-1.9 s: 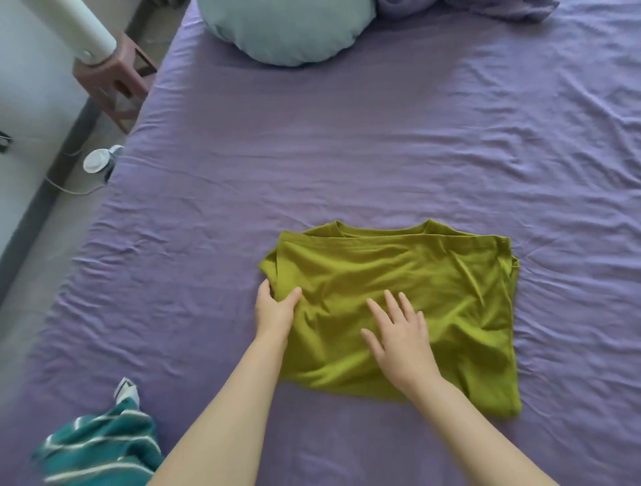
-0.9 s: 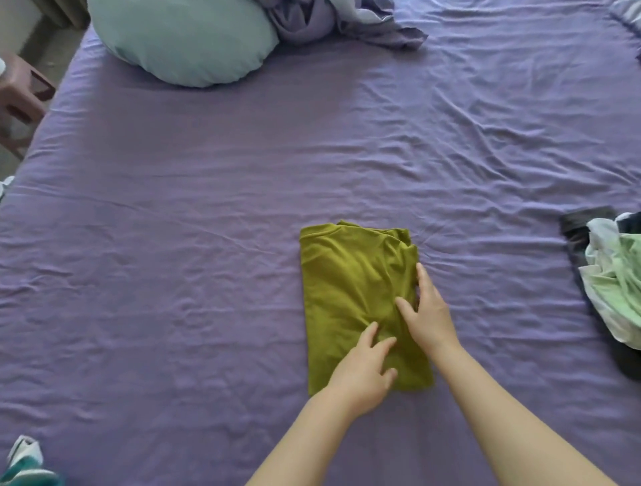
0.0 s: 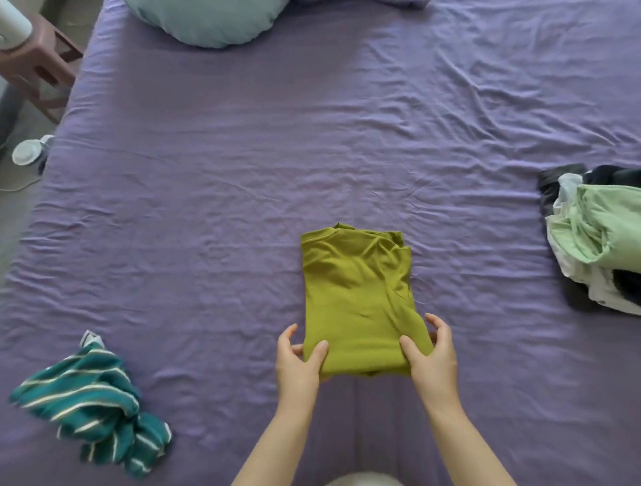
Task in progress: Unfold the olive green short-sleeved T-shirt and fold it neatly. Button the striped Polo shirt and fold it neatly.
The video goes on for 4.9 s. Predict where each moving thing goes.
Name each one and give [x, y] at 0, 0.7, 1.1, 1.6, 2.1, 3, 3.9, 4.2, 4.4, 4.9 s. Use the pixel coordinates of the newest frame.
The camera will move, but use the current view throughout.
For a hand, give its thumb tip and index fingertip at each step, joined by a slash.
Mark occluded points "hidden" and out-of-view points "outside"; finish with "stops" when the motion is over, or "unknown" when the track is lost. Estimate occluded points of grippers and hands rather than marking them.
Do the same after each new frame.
olive green T-shirt: [361, 306] [356, 287] [352, 286] [449, 251] outside outside stops
left hand: [324, 343]/[297, 324] [317, 274]/[312, 266] [328, 281]/[301, 270] [396, 209]/[395, 227] outside outside/[634, 206] outside/[287, 478] outside outside outside
right hand: [402, 337]/[423, 313] [403, 270]/[404, 261] [378, 283]/[415, 272] [510, 228]/[512, 244] outside outside outside/[375, 422] outside outside outside

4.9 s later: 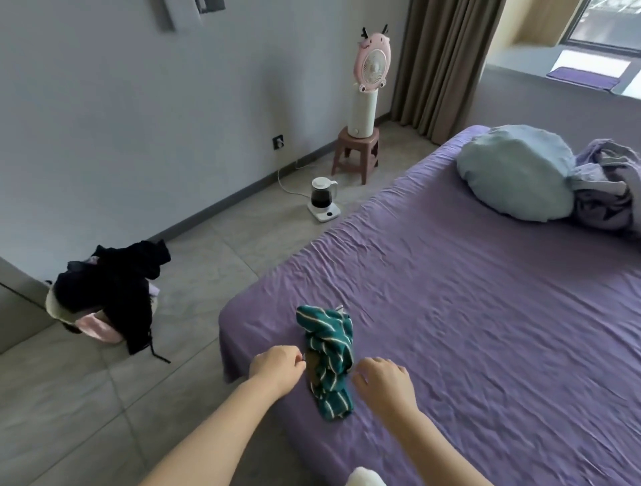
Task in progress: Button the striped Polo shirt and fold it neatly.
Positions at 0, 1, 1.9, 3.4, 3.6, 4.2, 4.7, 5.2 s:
green striped polo shirt: [329, 356] [348, 340] [574, 306] outside outside [568, 305] [514, 285] [629, 340]
left hand: [304, 355]/[300, 354] [346, 285]/[341, 286] outside outside outside outside outside/[639, 129] [578, 207]/[574, 228]
right hand: [357, 366]/[361, 373] [375, 316]/[373, 317] outside outside outside [629, 331]/outside [611, 266]/[605, 243] outside

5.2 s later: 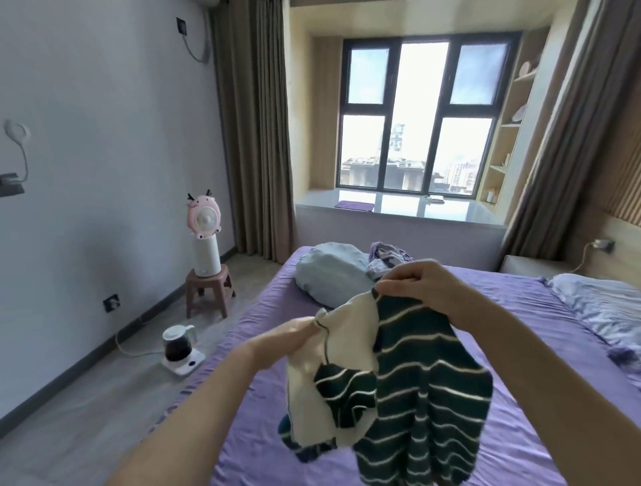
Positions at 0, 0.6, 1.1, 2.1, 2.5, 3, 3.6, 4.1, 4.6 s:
green striped polo shirt: [396, 391] [495, 394] [564, 381] outside outside outside outside outside outside
left hand: [329, 313]/[339, 325] [416, 394]/[423, 391] [475, 413]/[479, 370] [354, 432]/[349, 437] [334, 463]/[332, 485] outside [360, 423]/[353, 434] [383, 422]/[370, 427] [384, 432]/[384, 432]
right hand: [371, 282]/[373, 288] [493, 267]/[489, 272] [561, 238]/[550, 244] outside/[600, 484] outside outside [442, 446]/[445, 452] [409, 433]/[410, 426] [421, 432]/[427, 438]

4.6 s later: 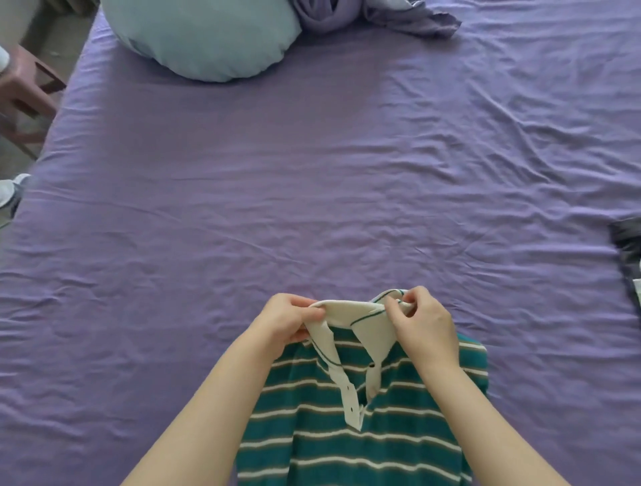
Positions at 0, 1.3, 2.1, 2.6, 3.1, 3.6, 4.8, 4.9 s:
green striped polo shirt: [356, 441] [354, 441] [373, 435] [364, 445] [358, 452] [346, 443] [347, 436] [345, 435]
left hand: [324, 312]/[325, 307] [295, 296]/[291, 307] [402, 310]/[404, 301] [341, 305]/[334, 277] [266, 340]/[248, 346] [308, 311]/[310, 310] [306, 293]/[305, 284] [295, 287]/[297, 280]
right hand: [388, 296]/[399, 301] [420, 318]/[415, 312] [460, 355]/[470, 348] [450, 357]/[458, 316] [358, 340]/[366, 313] [324, 323]/[322, 303] [317, 333]/[322, 312] [326, 328]/[325, 324]

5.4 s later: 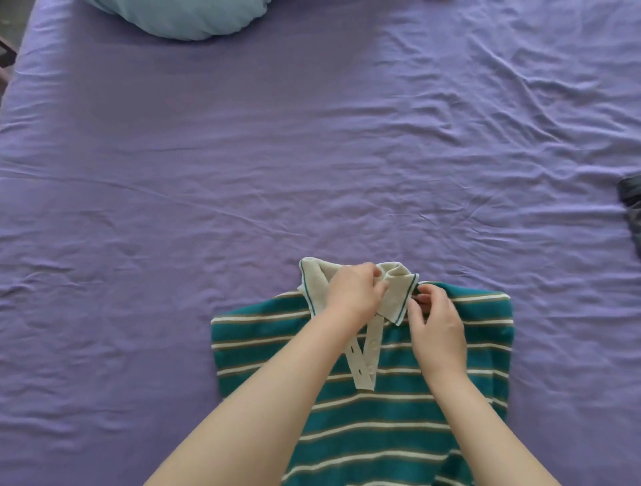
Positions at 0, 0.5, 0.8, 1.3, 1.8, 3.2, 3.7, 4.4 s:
green striped polo shirt: [366, 411] [373, 418] [367, 429] [364, 433] [365, 427] [367, 427] [368, 426] [365, 422]
left hand: [385, 276]/[380, 272] [388, 272]/[381, 267] [358, 369]/[365, 355] [363, 367]/[362, 361] [362, 359]/[361, 353] [372, 360]/[361, 354] [344, 339]/[359, 330] [340, 336]/[348, 327]
right hand: [409, 300]/[412, 290] [405, 330]/[406, 318] [371, 375]/[366, 364] [370, 365]/[372, 366] [369, 355]/[365, 356] [373, 356]/[369, 353] [373, 341]/[370, 333] [370, 342]/[371, 342]

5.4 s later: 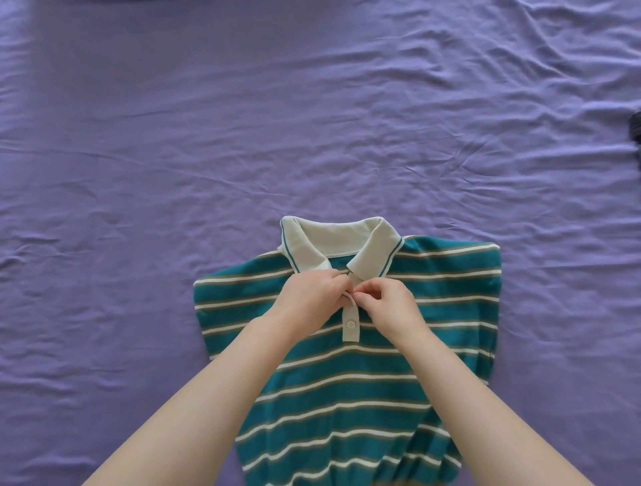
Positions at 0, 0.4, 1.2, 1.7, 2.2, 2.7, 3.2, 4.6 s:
green striped polo shirt: [351, 373] [350, 373] [356, 375] [360, 380] [356, 401] [352, 422] [353, 463] [348, 324]
left hand: [351, 287]/[351, 283] [356, 289]/[349, 288] [344, 296]/[348, 280] [356, 358]/[334, 304] outside/[292, 435] outside outside [396, 326]/[387, 285]
right hand: [352, 289]/[349, 290] [356, 297]/[350, 292] [357, 295]/[358, 296] [340, 341]/[349, 293] outside/[412, 473] outside outside [430, 316]/[493, 268]

